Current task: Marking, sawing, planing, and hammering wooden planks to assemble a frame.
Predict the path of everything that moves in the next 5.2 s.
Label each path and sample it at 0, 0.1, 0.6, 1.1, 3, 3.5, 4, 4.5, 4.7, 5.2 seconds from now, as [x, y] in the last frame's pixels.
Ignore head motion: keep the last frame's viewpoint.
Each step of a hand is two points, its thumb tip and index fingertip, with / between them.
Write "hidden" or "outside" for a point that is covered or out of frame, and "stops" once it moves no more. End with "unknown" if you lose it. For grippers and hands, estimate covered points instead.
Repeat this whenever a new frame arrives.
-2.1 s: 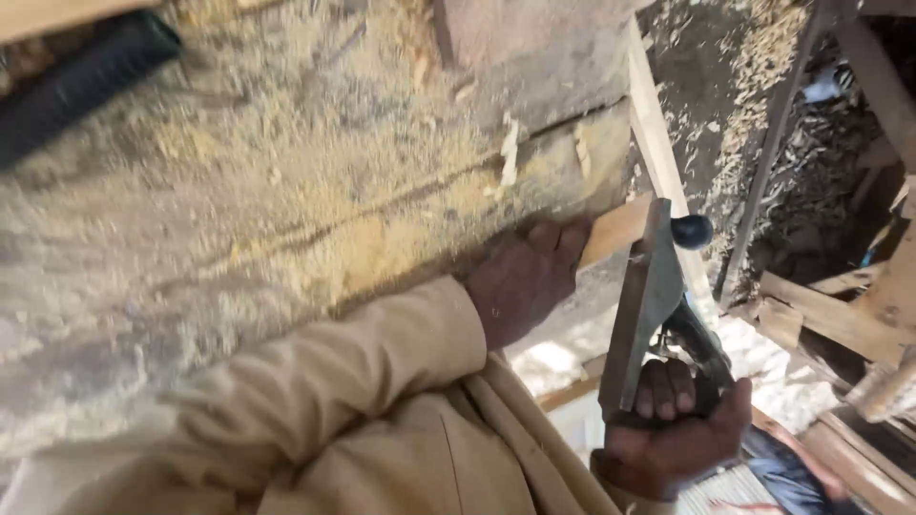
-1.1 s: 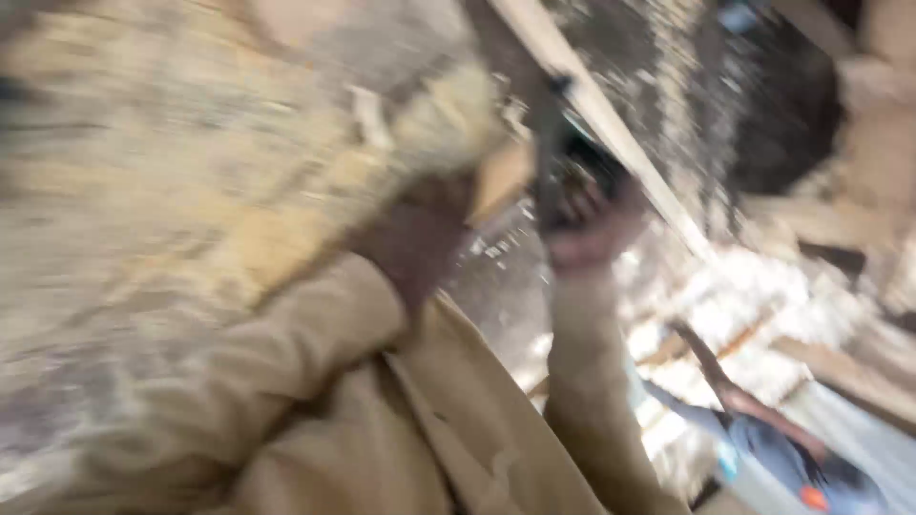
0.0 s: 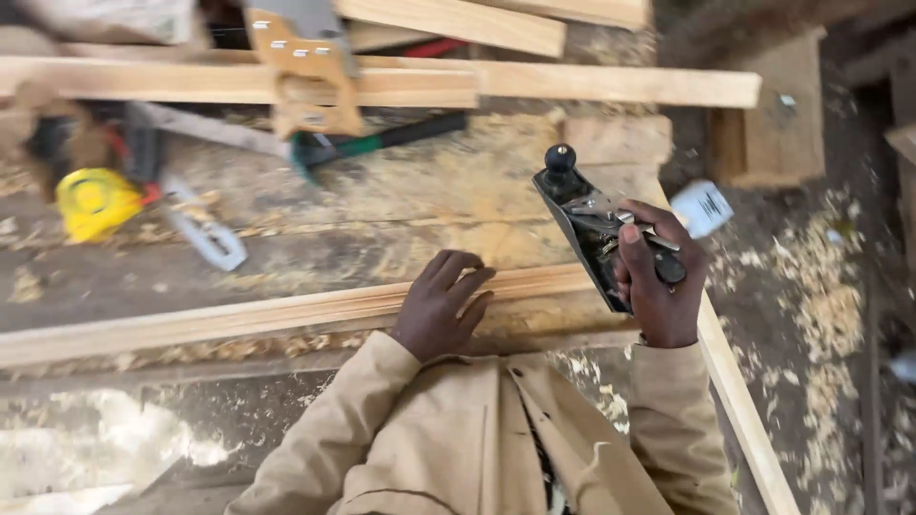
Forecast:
metal hand plane: [595, 229] [550, 206] [488, 175] [468, 198] stops
green claw hammer: [365, 143] [365, 143] [365, 143] [351, 150] [415, 290] [386, 289] [435, 318] [623, 351] [719, 379] [717, 335]
long grooved wooden strip: [308, 309] [272, 314] [187, 314] [378, 268] stops
left hand: [492, 292]/[496, 272] [411, 297]/[409, 280] [264, 334]/[235, 306] [40, 152]/[45, 141] [111, 218]/[114, 227] [323, 300]/[331, 307] [384, 353]/[386, 351] [472, 351]/[470, 363] [564, 340]/[547, 353] [658, 275]/[655, 278]
right hand: [630, 226]/[622, 202] [553, 202]/[558, 181] [370, 220]/[379, 179] [334, 181]/[314, 154] [375, 312]/[401, 281] [306, 319]/[313, 329] [384, 343]/[389, 357] [607, 360]/[608, 373] [702, 375]/[713, 385] [728, 392]/[741, 357]

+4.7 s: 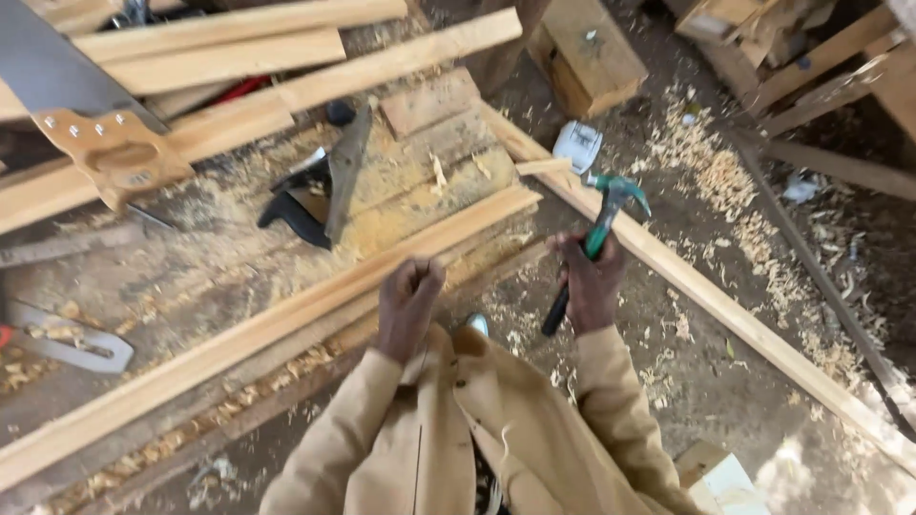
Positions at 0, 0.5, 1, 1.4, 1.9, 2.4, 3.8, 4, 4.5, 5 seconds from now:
green claw hammer: [594, 240] [589, 204] [565, 190] [557, 190] [557, 193] [574, 181] [443, 248] [445, 253] [473, 250] [483, 251]
left hand: [439, 265]/[435, 284] [509, 187]/[509, 191] [511, 185]/[508, 191] [499, 194]/[507, 189] [504, 185]/[507, 188] [476, 182]/[483, 190] [452, 295]/[453, 288] [372, 272]/[377, 276] [396, 314]/[395, 313] [407, 329]/[403, 333]
right hand: [563, 236]/[574, 239] [596, 241]/[594, 211] [580, 227]/[569, 186] [575, 227]/[569, 192] [571, 229]/[564, 195] [586, 234]/[589, 195] [460, 286]/[466, 281] [456, 302]/[457, 245] [470, 290]/[474, 289] [485, 289]/[486, 289]

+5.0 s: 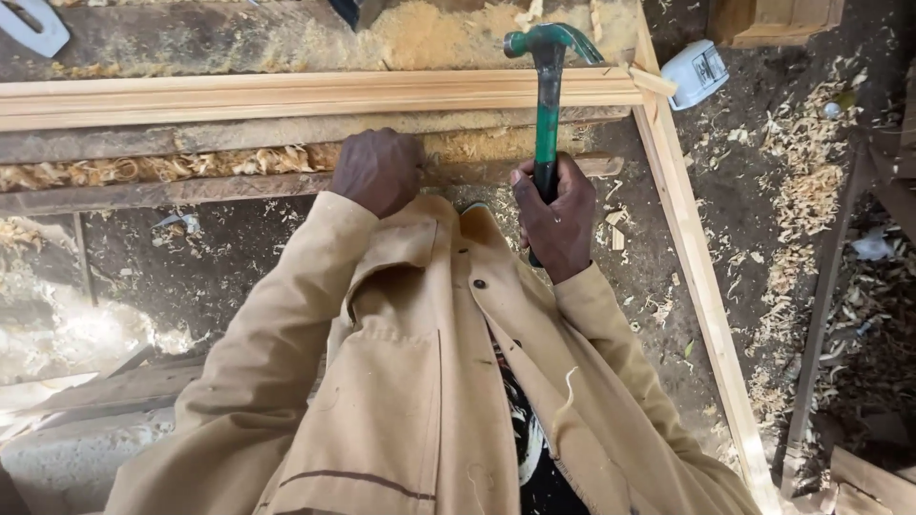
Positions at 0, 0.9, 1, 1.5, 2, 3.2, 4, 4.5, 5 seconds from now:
green claw hammer: [545, 122] [501, 118] [496, 118] [481, 105] [482, 97] [480, 133] [249, 139] [117, 167] [85, 152]
left hand: [409, 173]/[402, 175] [425, 63]/[436, 69] [425, 62]/[436, 68] [429, 62]/[434, 64] [426, 58]/[440, 70] [452, 161]/[491, 194] [251, 211]/[257, 207] [142, 80]/[142, 76] [145, 68]/[140, 87]
right hand: [522, 172]/[522, 173] [500, 185]/[517, 123] [497, 185]/[512, 125] [490, 173]/[495, 117] [488, 160]/[497, 105] [463, 189]/[468, 192] [227, 194]/[257, 213] [118, 242]/[159, 159] [109, 223]/[108, 153]

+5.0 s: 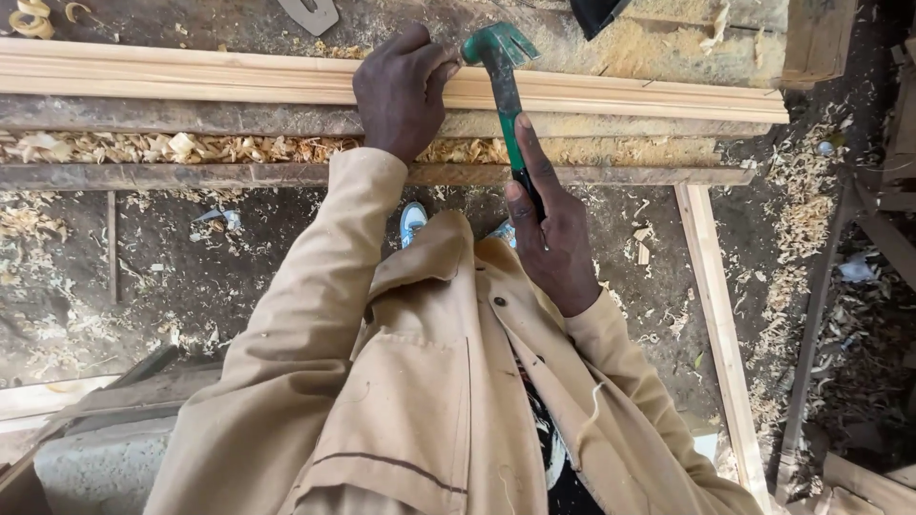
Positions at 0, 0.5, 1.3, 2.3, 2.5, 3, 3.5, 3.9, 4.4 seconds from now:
green claw hammer: [510, 122] [504, 106] [501, 106] [640, 127] [599, 123] [556, 153] [496, 143] [430, 146] [376, 114]
long grooved wooden strip: [343, 83] [343, 83] [343, 83] [293, 97] [305, 113] [311, 105] stops
left hand: [453, 56]/[439, 73] [452, 55]/[446, 67] [413, 53]/[404, 63] [478, 123]/[447, 91] [536, 112]/[548, 131] [506, 200]/[517, 202] [392, 120]/[399, 126] [333, 62]/[344, 62] [338, 54]/[338, 57]
right hand: [511, 188]/[523, 125] [509, 180]/[519, 117] [511, 163]/[516, 101] [586, 174]/[585, 177] [537, 178]/[541, 174] [533, 208]/[532, 221] [479, 210]/[484, 205] [436, 212]/[449, 139] [399, 180]/[393, 116]

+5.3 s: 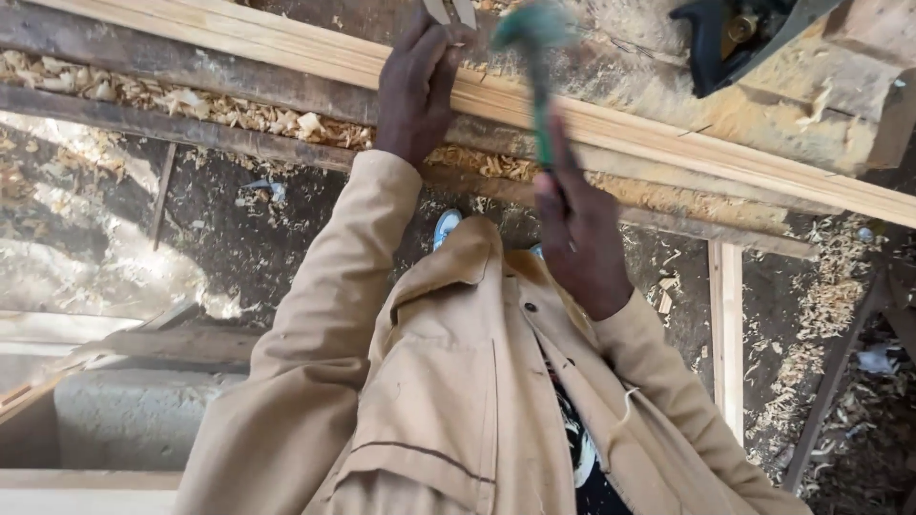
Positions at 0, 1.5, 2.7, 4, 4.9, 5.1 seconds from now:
green claw hammer: [541, 107] [605, 128] [509, 123] [437, 97] [497, 131] [498, 164]
left hand: [454, 47]/[471, 44] [601, 154]/[626, 170] [378, 63]/[379, 70] [335, 47]/[350, 45] [381, 146]/[392, 137] [494, 227]/[524, 169]
right hand: [544, 181]/[555, 117] [578, 180]/[580, 201] [510, 190]/[527, 114] [459, 162]/[455, 94] [488, 204]/[491, 185] [495, 225]/[494, 208]

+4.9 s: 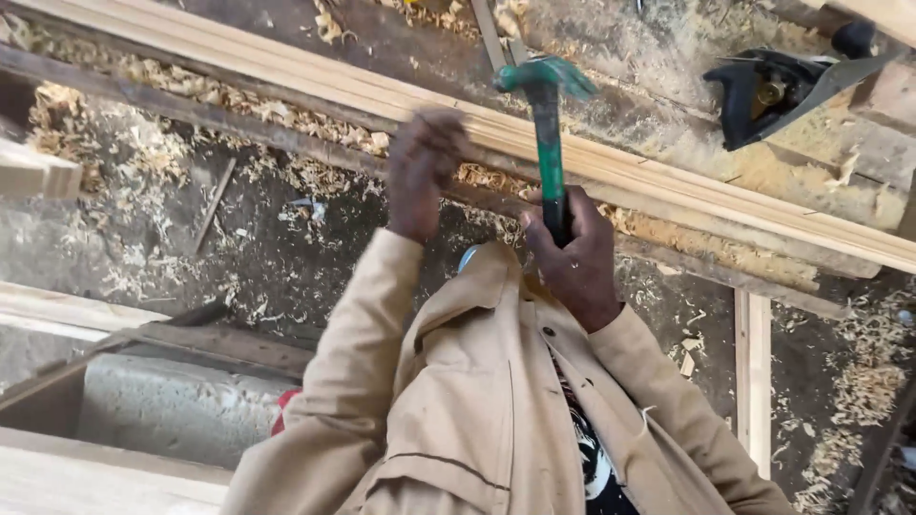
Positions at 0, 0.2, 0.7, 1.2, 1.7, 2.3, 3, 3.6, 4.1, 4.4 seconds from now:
green claw hammer: [548, 150] [545, 182] [540, 188] [401, 110] [293, 110] [249, 127] [233, 87] [126, 20] stops
left hand: [447, 152]/[458, 145] [537, 236]/[570, 186] [521, 250]/[544, 204] [374, 162]/[385, 146] [186, 100]/[259, 150] [214, 118]/[279, 161] [182, 55]/[192, 60] [170, 3]/[167, 16] outside/[171, 13] outside/[167, 13]
right hand: [534, 215]/[537, 199] [537, 237]/[537, 221] [536, 244]/[534, 237] [387, 170]/[388, 175] [267, 151]/[304, 200] [239, 189]/[260, 187] [195, 141]/[218, 147] [98, 81]/[170, 30] [122, 88]/[146, 31] [132, 87]/[149, 27]

